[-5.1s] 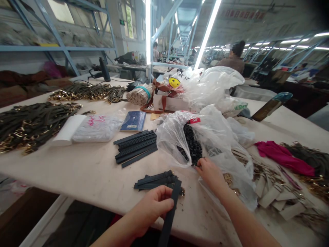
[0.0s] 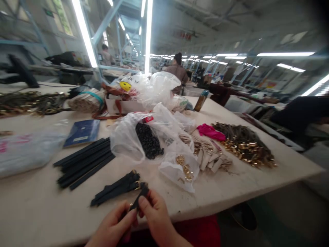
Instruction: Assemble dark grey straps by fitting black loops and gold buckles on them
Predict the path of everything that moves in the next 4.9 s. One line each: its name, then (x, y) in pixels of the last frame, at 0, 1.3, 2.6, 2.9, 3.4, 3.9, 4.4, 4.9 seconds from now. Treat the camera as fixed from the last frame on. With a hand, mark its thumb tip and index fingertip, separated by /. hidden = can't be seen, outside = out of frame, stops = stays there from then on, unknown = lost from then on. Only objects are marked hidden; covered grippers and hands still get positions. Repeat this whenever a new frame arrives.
dark grey strap: (136, 202) (130, 212) (130, 214) (131, 202) (131, 201) (126, 194) (129, 208) (129, 206)
gold buckle: (139, 194) (128, 214) (129, 211) hidden hidden hidden hidden (126, 206)
small black loop: hidden hidden hidden hidden hidden (141, 183) (135, 202) (135, 208)
left hand: (139, 211)/(135, 222) (131, 220)/(129, 226) (132, 218)/(129, 213) (133, 207)/(138, 203) (131, 205)/(135, 203) (126, 197)/(129, 199) (132, 209)/(131, 216) (126, 213)/(133, 200)
right hand: (140, 197)/(140, 205) (127, 222)/(127, 215) (135, 217)/(133, 221) (152, 160)/(153, 163) (152, 160)/(150, 161) (139, 185)/(143, 186) (134, 204)/(135, 202) (136, 198)/(133, 209)

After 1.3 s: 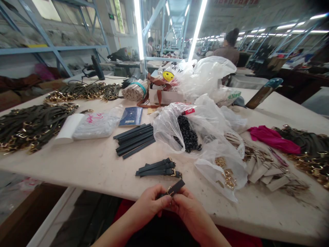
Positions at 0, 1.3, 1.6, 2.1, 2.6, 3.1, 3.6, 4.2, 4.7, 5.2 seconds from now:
dark grey strap: (172, 191) (171, 192) (171, 183) (170, 181) (168, 174) (169, 186) (170, 185) (168, 193) (168, 197) (171, 199)
gold buckle: (170, 191) (170, 189) hidden hidden hidden hidden (168, 184) (177, 188) (184, 191) hidden
small black loop: hidden hidden hidden hidden (181, 170) (175, 183) (175, 189) (175, 195) (172, 197) (173, 199)
left hand: (173, 197)/(169, 201) (172, 196)/(169, 190) (173, 187)/(176, 185) (171, 185)/(173, 184) (169, 177)/(169, 179) (173, 189)/(171, 194) (168, 190)/(173, 182) (171, 194)/(167, 193) (172, 201)/(172, 198) (172, 205)/(170, 200)
right hand: (170, 198)/(170, 192) (176, 196)/(174, 198) (190, 152)/(190, 154) (188, 151)/(185, 152) (179, 171)/(182, 173) (175, 185)/(174, 184) (179, 181)/(173, 188) (175, 193)/(173, 197) (176, 190)/(181, 195) (178, 197)/(174, 201)

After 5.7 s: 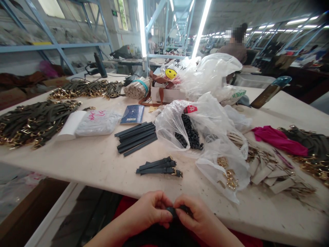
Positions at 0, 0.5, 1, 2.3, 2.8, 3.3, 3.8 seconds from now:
dark grey strap: (173, 211) (172, 215) (171, 211) (169, 205) (172, 204) (173, 202) (169, 204)
small black loop: (173, 211) (172, 215) (172, 211) (170, 205) stops
left hand: (171, 220)/(171, 210) (169, 217)/(175, 209) (165, 209)/(169, 210) (168, 211)/(164, 218) (166, 205)/(163, 216) (166, 205)/(164, 215) (167, 208)/(165, 213)
right hand: (178, 212)/(175, 215) (181, 213)/(175, 212) (178, 209)/(175, 211) (177, 205)/(175, 206) (175, 202)/(176, 205) (173, 204)/(176, 208) (176, 202)/(175, 206)

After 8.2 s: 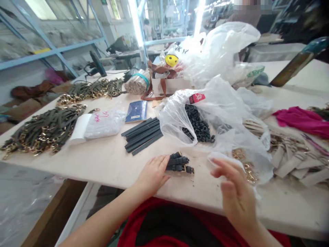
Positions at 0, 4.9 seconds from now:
left hand: (167, 173)/(169, 157) (156, 140)/(149, 132)

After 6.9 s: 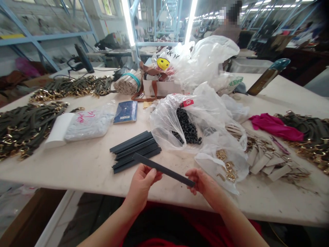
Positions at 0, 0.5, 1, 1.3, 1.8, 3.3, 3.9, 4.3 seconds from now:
dark grey strap: (163, 170) (163, 200) (163, 190) (163, 191) (174, 170) (182, 178) stops
left hand: (158, 168)/(154, 167) (173, 184)/(179, 185) (172, 178)/(176, 172) (169, 183)/(174, 175) (174, 175)/(176, 178) (179, 184)/(180, 173) (183, 187)/(183, 191) (185, 184)/(183, 192)
right hand: (195, 171)/(186, 177) (187, 168)/(187, 172) (186, 142)/(185, 143) (187, 145)/(184, 145) (189, 159)/(187, 160) (180, 182)/(182, 169) (219, 157)/(220, 158) (223, 153)/(223, 154)

